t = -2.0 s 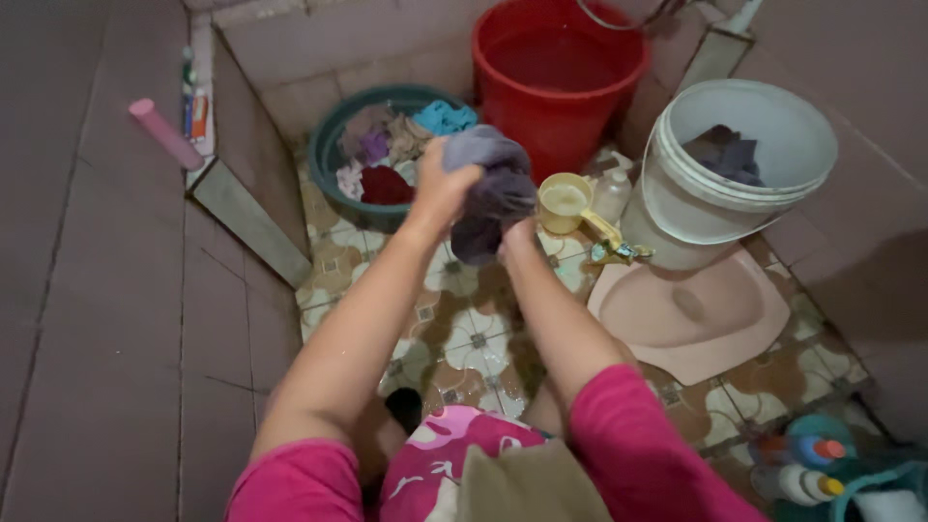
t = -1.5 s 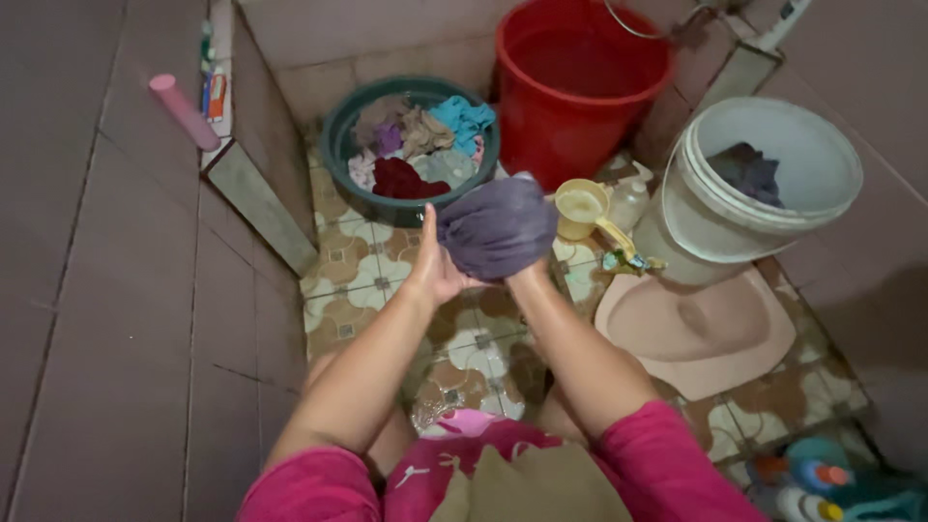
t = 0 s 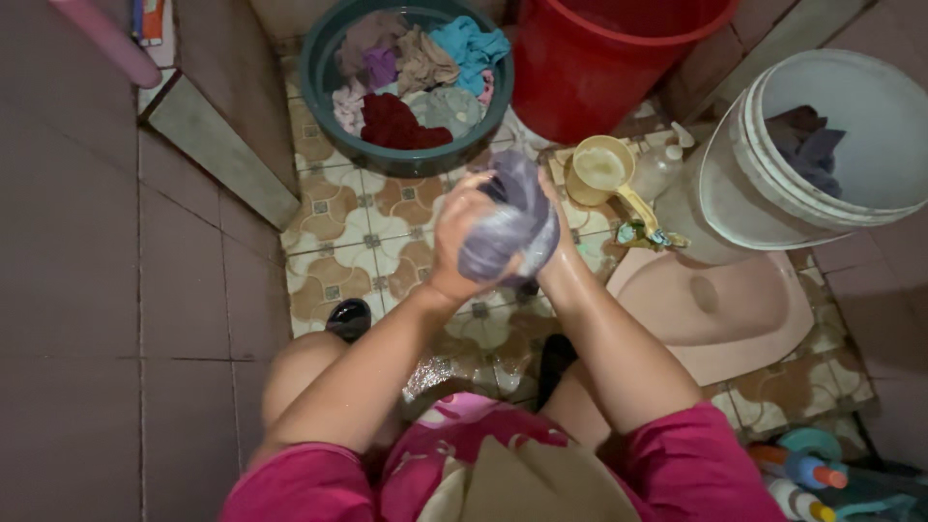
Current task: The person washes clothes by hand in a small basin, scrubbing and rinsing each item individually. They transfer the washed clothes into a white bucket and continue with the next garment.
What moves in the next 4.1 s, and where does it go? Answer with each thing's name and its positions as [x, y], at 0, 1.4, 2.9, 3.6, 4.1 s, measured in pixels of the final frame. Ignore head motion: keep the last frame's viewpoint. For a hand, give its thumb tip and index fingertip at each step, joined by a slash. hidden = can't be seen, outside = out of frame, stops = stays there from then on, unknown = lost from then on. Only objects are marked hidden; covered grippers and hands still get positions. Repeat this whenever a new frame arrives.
grey-purple garment: [512, 220] [467, 288] [859, 225] stops
teal wash basin: [406, 83] [406, 83] [406, 83] [406, 83] [394, 63]
left hand: [521, 250]/[508, 215] [521, 339]/[534, 331] [570, 287]/[573, 220] [393, 198]/[401, 196] [386, 199]/[385, 195]
right hand: [516, 194]/[494, 180] [449, 271]/[461, 265] [631, 168]/[638, 138] [406, 200]/[407, 182] [417, 165]/[417, 160]

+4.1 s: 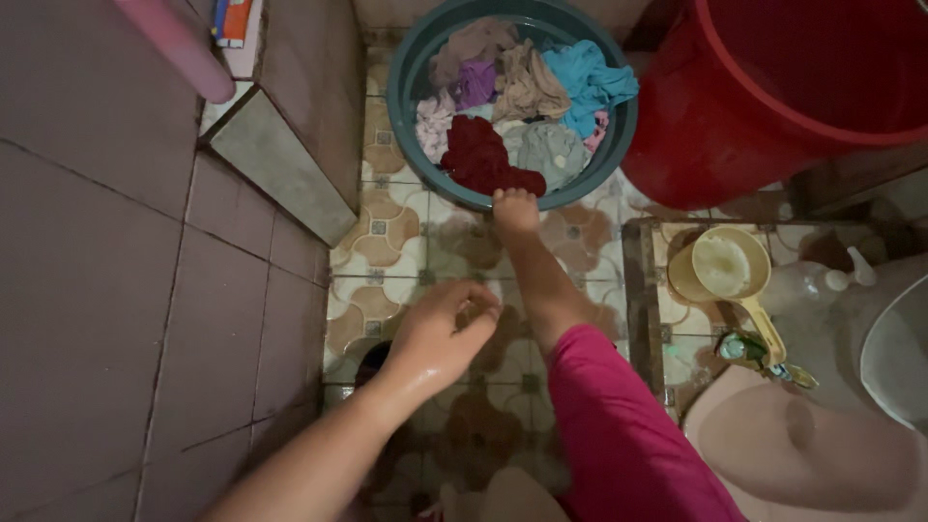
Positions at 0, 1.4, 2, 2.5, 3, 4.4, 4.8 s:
teal wash basin: [512, 101] [550, 314] stops
dark red garment: [484, 160] [518, 396] [508, 393] [624, 400] [657, 519] [520, 477] [520, 477]
large mauve-brown garment: [470, 49] [470, 49] [470, 49] [470, 49] [470, 49] [510, 223] [482, 251]
left hand: [492, 316]/[489, 303] [517, 418]/[510, 386] [497, 392]/[485, 359] [592, 419]/[609, 374] [576, 439]/[586, 392] [492, 319]/[488, 300] [504, 331]/[499, 314]
right hand: [502, 208]/[504, 202] [517, 454]/[524, 443] [509, 401]/[517, 374] [657, 474]/[666, 430] outside/[668, 515] [498, 244]/[523, 216] [488, 249]/[507, 233]

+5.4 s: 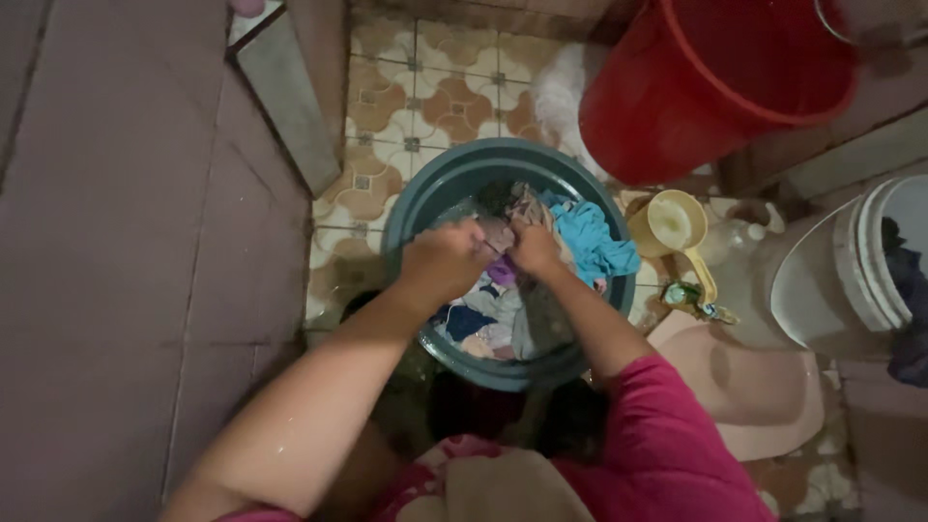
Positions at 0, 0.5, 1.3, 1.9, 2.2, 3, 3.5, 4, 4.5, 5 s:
large mauve-brown garment: [500, 232] [460, 219] [551, 294] outside [746, 310] [752, 365] [824, 398] hidden [884, 509] outside
black garment: hidden hidden hidden [584, 341] [578, 318] [497, 290] [523, 274] [516, 279] [539, 238] [574, 245]
left hand: [490, 252]/[479, 241] [479, 245]/[472, 237] [512, 283]/[515, 236] [644, 255]/[638, 226] [612, 207]/[595, 185] [551, 242]/[531, 199] [558, 282]/[561, 241] [536, 259]/[513, 221] [536, 192]/[527, 183] [607, 227]/[592, 207]
right hand: [510, 244]/[514, 230] [471, 245]/[477, 224] [570, 280]/[569, 271] [743, 309]/[806, 286] [609, 296]/[636, 253] [724, 262]/[729, 237] [784, 279]/[807, 280] [786, 308]/[830, 281] [745, 268]/[748, 272] [557, 302]/[570, 269]

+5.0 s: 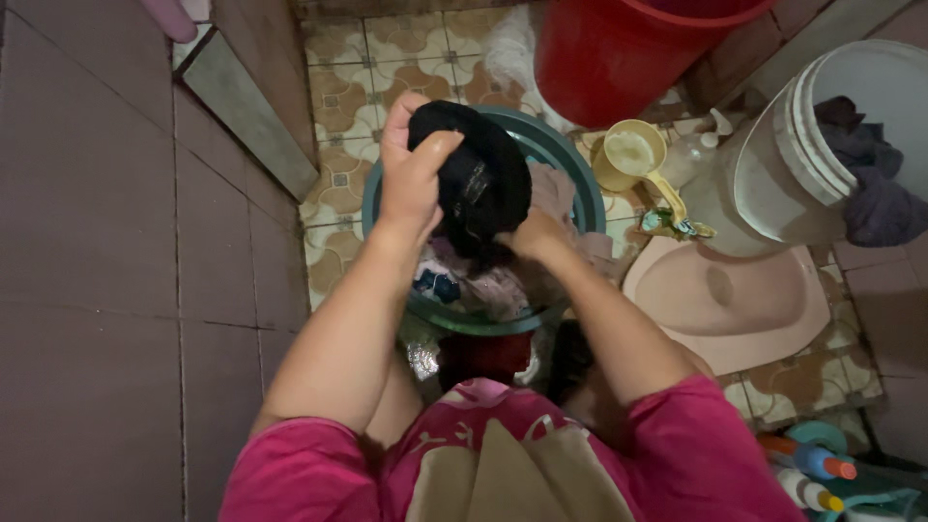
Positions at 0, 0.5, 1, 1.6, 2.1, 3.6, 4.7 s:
black garment: [476, 174] [488, 148] [520, 155] [444, 123] [478, 139] [444, 221] [449, 226]
left hand: [453, 134]/[435, 120] [394, 103]/[376, 100] [505, 191]/[478, 125] [410, 132]/[410, 105] [459, 149]/[460, 140] [517, 217]/[517, 225] [527, 217]/[524, 227]
right hand: [497, 239]/[506, 209] [596, 168]/[594, 147] [549, 159]/[563, 143] [530, 190]/[521, 198] [536, 157]/[567, 116] [507, 193]/[491, 205] [504, 195]/[493, 194]

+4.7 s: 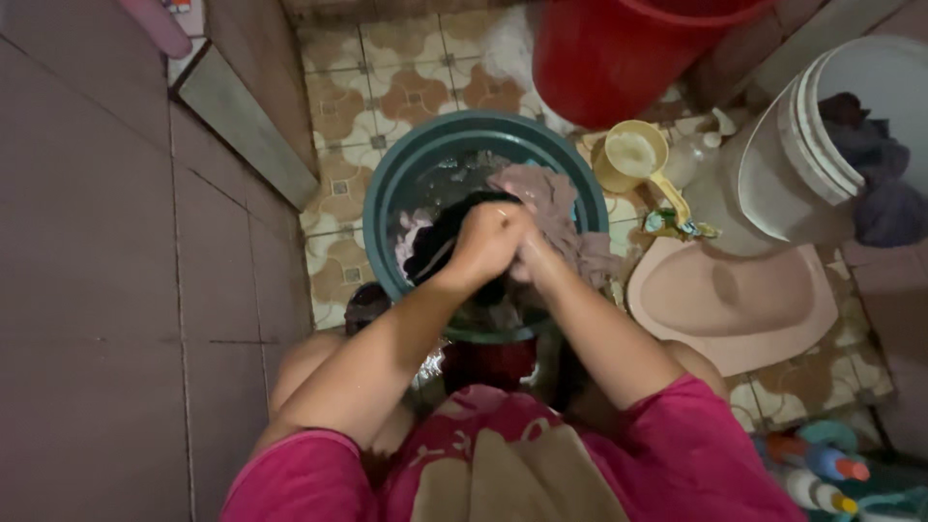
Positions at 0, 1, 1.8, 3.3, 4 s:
black garment: [452, 236] [512, 209] [506, 184] [525, 223] [518, 231]
left hand: [531, 228]/[528, 238] [500, 188]/[518, 186] [419, 145]/[472, 142] [555, 273]/[531, 235] [539, 280]/[529, 245]
right hand: [508, 203]/[496, 202] [514, 171]/[529, 170] [534, 171]/[548, 139] [539, 177]/[537, 179] [551, 212]/[553, 187]

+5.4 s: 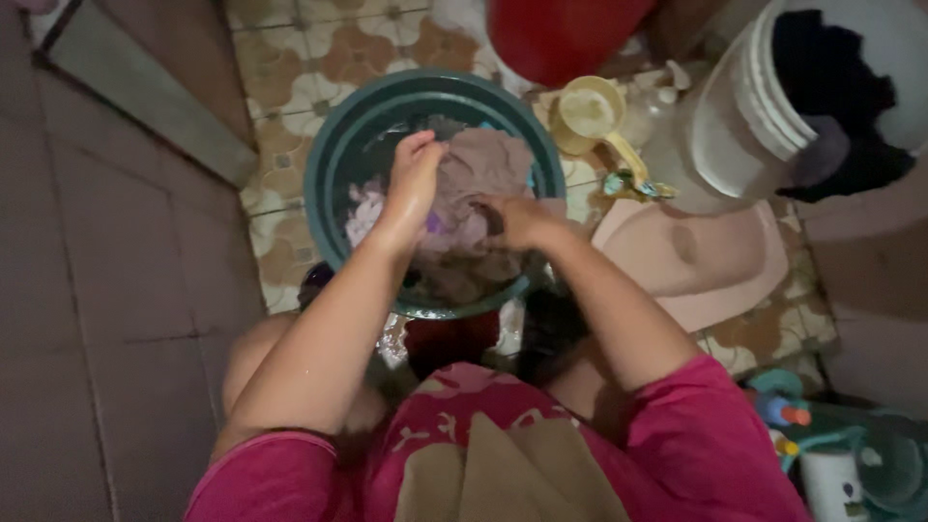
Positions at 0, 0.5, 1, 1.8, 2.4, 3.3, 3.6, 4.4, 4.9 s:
large mauve-brown garment: [481, 196] [476, 212] [412, 155] [244, 107] [211, 110] [233, 109] [227, 110] [228, 114] [236, 106]
small bright purple garment: [432, 222] [432, 222] [432, 222] [432, 222] [441, 123] [417, 153] [417, 153] [417, 153] hidden
pale blue garment: hidden hidden hidden hidden [438, 227] [431, 225] [440, 220] [403, 88] [386, 123]
left hand: [439, 149]/[433, 136] [387, 151]/[389, 144] [384, 172]/[363, 122] [230, 108]/[208, 88] [219, 115]/[198, 101] [228, 103]/[209, 89] [220, 104]/[200, 89] [226, 104]/[212, 91] [238, 104]/[226, 94]
right hand: [487, 247]/[485, 188] [479, 220]/[482, 208] [442, 136]/[447, 90] [454, 256]/[430, 222] [464, 131]/[470, 122] [445, 242]/[443, 220] [449, 224]/[461, 208] [440, 122]/[455, 105] [441, 235]/[441, 228]

